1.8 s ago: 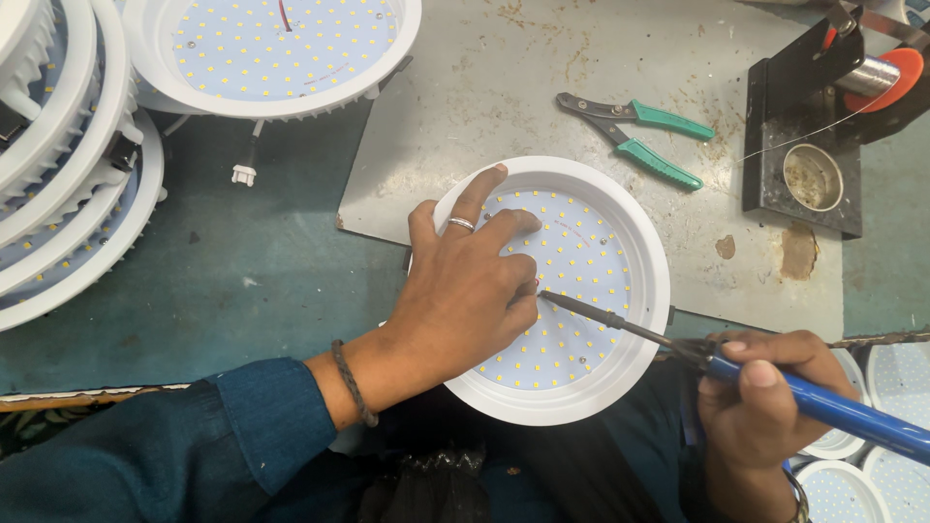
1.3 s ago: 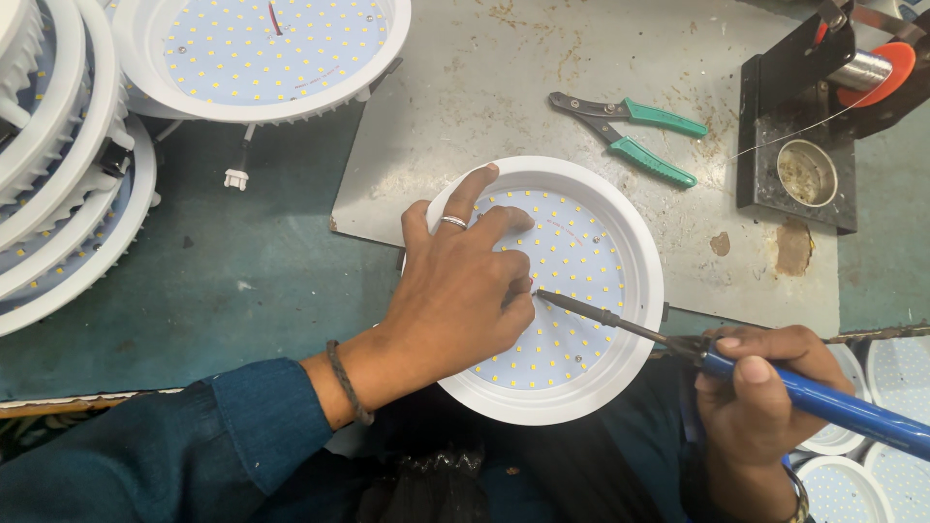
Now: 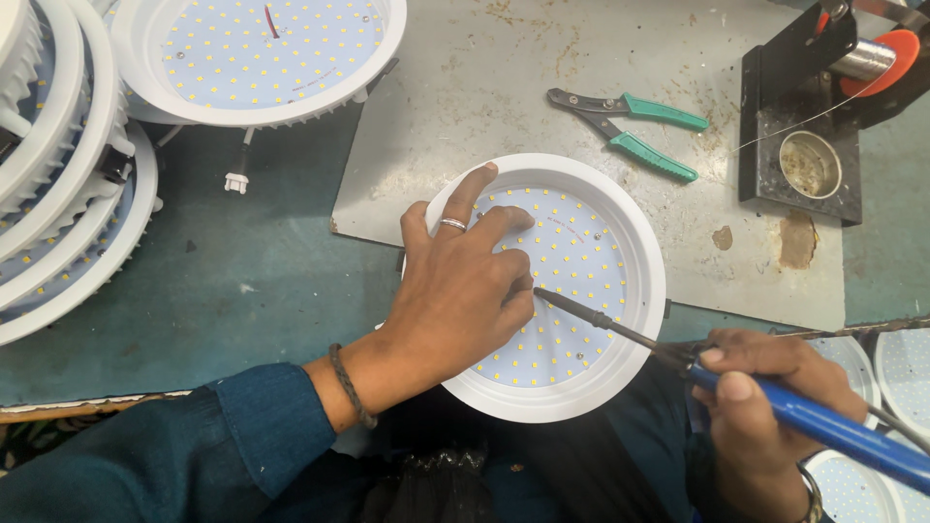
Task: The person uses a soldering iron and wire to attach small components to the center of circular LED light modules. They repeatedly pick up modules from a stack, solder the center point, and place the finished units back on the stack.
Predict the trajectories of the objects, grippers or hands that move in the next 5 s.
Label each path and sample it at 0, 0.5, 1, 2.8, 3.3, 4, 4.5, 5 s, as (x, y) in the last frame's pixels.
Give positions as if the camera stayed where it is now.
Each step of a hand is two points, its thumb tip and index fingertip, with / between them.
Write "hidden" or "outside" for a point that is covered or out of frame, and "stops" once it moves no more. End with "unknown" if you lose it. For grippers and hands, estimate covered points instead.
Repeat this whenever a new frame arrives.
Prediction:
blue-handled soldering iron: (721, 381) (740, 375) (811, 350) hidden hidden (763, 267) (782, 305) (695, 301)
round white LED module: (533, 288) (535, 290) (558, 292) outside outside outside outside hidden
round white LED module: (264, 39) (264, 39) (264, 39) (264, 39) (264, 39) (270, 28) (553, 232) (617, 280)
left hand: (519, 297)/(513, 298) (522, 298)/(513, 299) (485, 230)/(482, 170) outside outside (370, 26)/(324, 1) (477, 338)/(506, 287) (585, 364)/(586, 318)
right hand: (734, 372)/(726, 360) (785, 371)/(765, 366) (912, 389)/(847, 358) unknown

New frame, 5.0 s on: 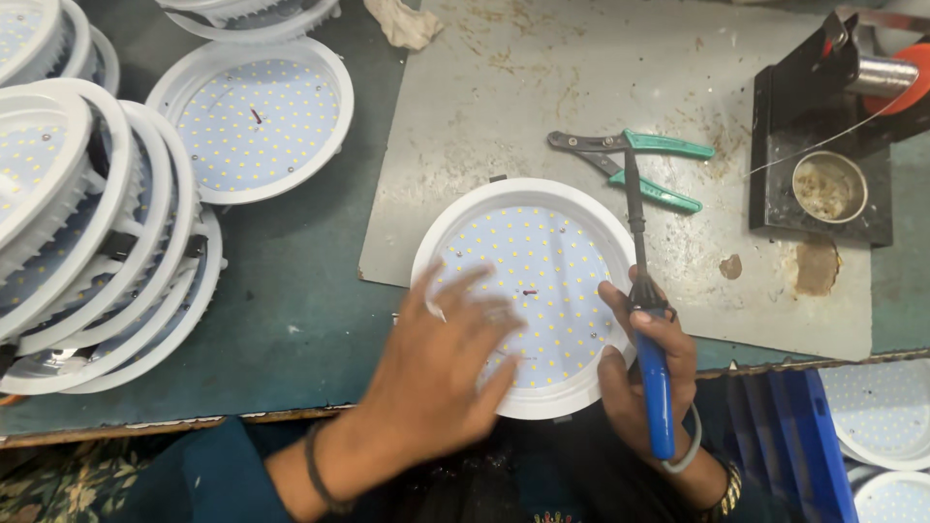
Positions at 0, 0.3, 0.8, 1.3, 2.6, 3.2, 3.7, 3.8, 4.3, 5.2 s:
blue-handled soldering iron: (647, 308) (634, 327) (644, 315) (644, 299) (680, 299) (791, 303) (692, 324) (688, 324) (679, 324) (680, 306)
round white LED module: (526, 296) (521, 320) (521, 308) (515, 300) (512, 296) (512, 297) (505, 299) stops
left hand: (518, 372)/(520, 329) (518, 325)/(521, 313) (507, 319)/(500, 318) (500, 319)/(510, 314) (500, 306)/(494, 312) (492, 307)/(491, 313) (490, 307)/(485, 313) stops
right hand: (609, 351)/(636, 317) (598, 368)/(626, 341) (607, 360)/(629, 343) (605, 354)/(633, 318) (632, 339)/(688, 315) (827, 353)/(825, 314) (697, 311)/(690, 310) (677, 307)/(671, 303) (647, 308)/(643, 300) (655, 291)/(646, 283)

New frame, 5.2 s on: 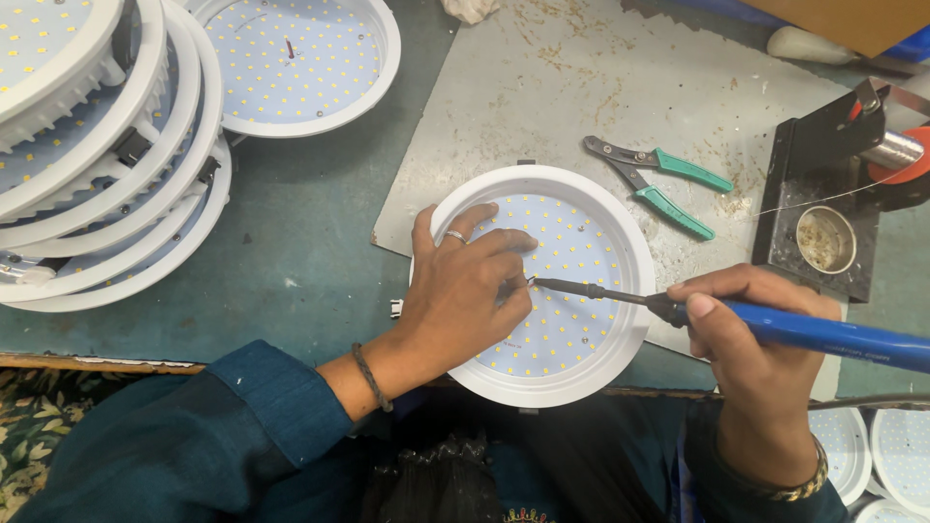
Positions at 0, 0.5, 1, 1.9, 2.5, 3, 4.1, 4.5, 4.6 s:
blue-handled soldering iron: (719, 317) (719, 316) (731, 314) (749, 292) (689, 286) (654, 327) (635, 351) (646, 341) (656, 340)
round white LED module: (533, 286) (533, 286) (533, 285) (522, 292) (561, 287) (552, 301) (543, 319) stops
left hand: (519, 290)/(513, 293) (518, 290)/(514, 293) (519, 291)/(512, 296) (474, 345)/(444, 327) (518, 275)/(536, 249) (536, 314)/(541, 308) (523, 330)/(514, 330) stops
right hand: (698, 300)/(687, 290) (691, 300)/(681, 290) (734, 298)/(715, 298) (748, 332)/(747, 281) (642, 345)/(676, 295) (624, 367)/(651, 348) (611, 385)/(630, 367) (604, 380)/(640, 355) (610, 374)/(654, 351)

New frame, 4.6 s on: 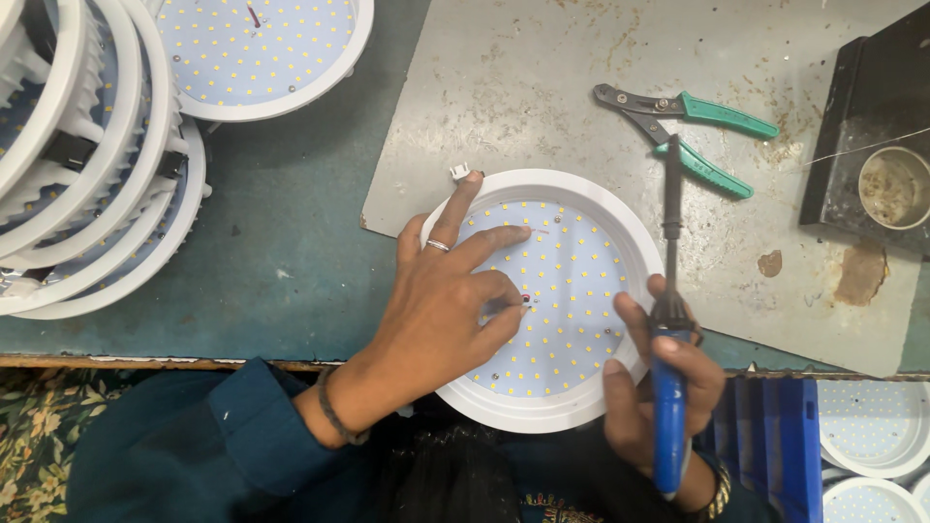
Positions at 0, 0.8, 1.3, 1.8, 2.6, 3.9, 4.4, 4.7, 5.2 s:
blue-handled soldering iron: (670, 320) (763, 343) (707, 373) (696, 385) (690, 387) (710, 369) (707, 365) (701, 363) (725, 355)
right hand: (619, 355)/(664, 335) (802, 402)/(799, 337) (729, 378)/(724, 346) (697, 387)/(695, 361) (685, 384)/(688, 352) (718, 370)/(712, 343) (719, 365)/(707, 334) (712, 365)/(703, 330) (766, 352)/(784, 334)

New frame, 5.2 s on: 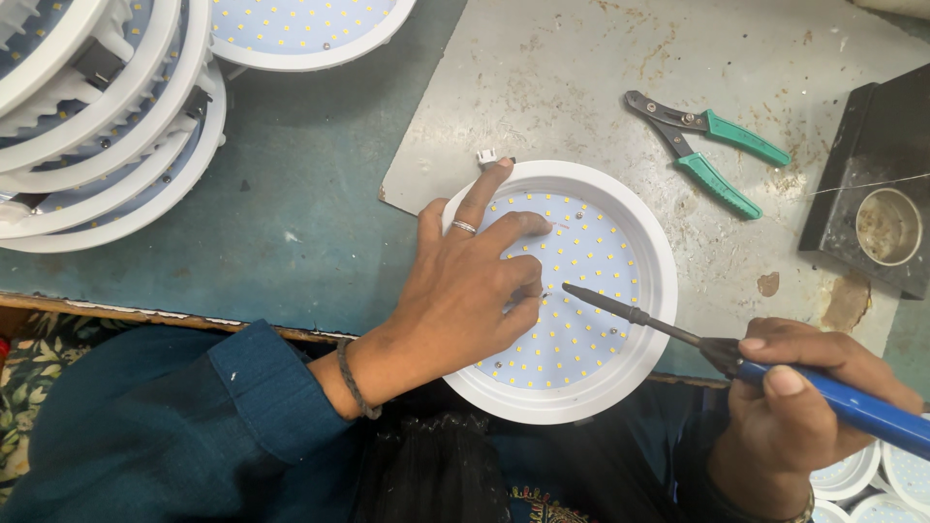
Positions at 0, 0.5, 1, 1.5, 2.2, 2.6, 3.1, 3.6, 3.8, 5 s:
blue-handled soldering iron: (744, 366) (741, 366) (806, 267) (764, 269) (732, 260) (753, 279) (775, 307) (838, 345) (735, 309) (727, 288)
round white LED module: (552, 292) (551, 289) (547, 299) outside hidden hidden hidden hidden hidden hidden
round white LED module: (302, 12) (302, 12) (302, 12) (302, 12) (302, 12) (302, 12) outside (632, 282) (619, 287) (615, 296)
left hand: (528, 301)/(520, 300) (529, 300)/(523, 299) (475, 208)/(475, 172) outside outside outside (426, 43)/(399, 16) (554, 361)/(597, 326) (562, 382)/(595, 345) (572, 286)/(574, 284)
right hand: (788, 367)/(804, 351) (777, 373)/(769, 345) (796, 315)/(792, 298) (673, 187)/(668, 182) (554, 108)/(559, 108) (764, 319)/(765, 300) (788, 327)/(778, 297) (826, 398)/(845, 342) (682, 343)/(734, 307) (673, 336)/(720, 291)

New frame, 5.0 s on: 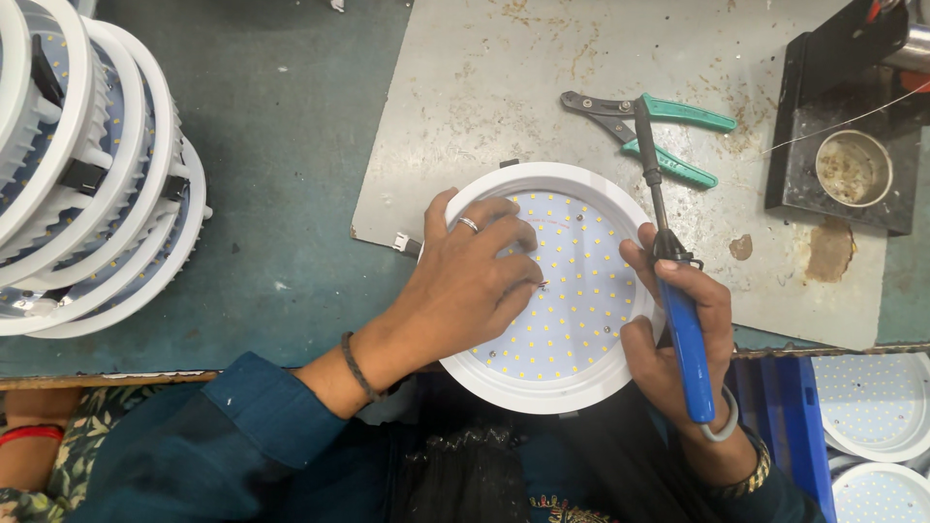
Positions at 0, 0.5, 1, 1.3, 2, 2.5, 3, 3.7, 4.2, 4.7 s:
blue-handled soldering iron: (673, 264) (671, 267) (669, 267) (667, 266) (666, 263) (665, 265) (733, 284) (724, 358) (718, 359) (707, 363)
round white LED module: (545, 288) (544, 290) (543, 290) (543, 290) (538, 287) (535, 289) (534, 288) (521, 290) stops
left hand: (527, 288)/(528, 286) (518, 293)/(540, 278) (517, 297)/(515, 293) (521, 284)/(515, 284) (528, 306)/(525, 304) (522, 301)/(515, 301) (519, 300)/(514, 298) (513, 299)/(503, 302) stops
right hand: (638, 320)/(661, 268) (636, 322)/(661, 267) (636, 322)/(659, 268) (635, 322)/(659, 268) (636, 322)/(657, 270) (632, 321)/(655, 270) (696, 335)/(747, 293) (752, 354)/(731, 342) (725, 351)/(706, 341) (703, 357)/(693, 343)

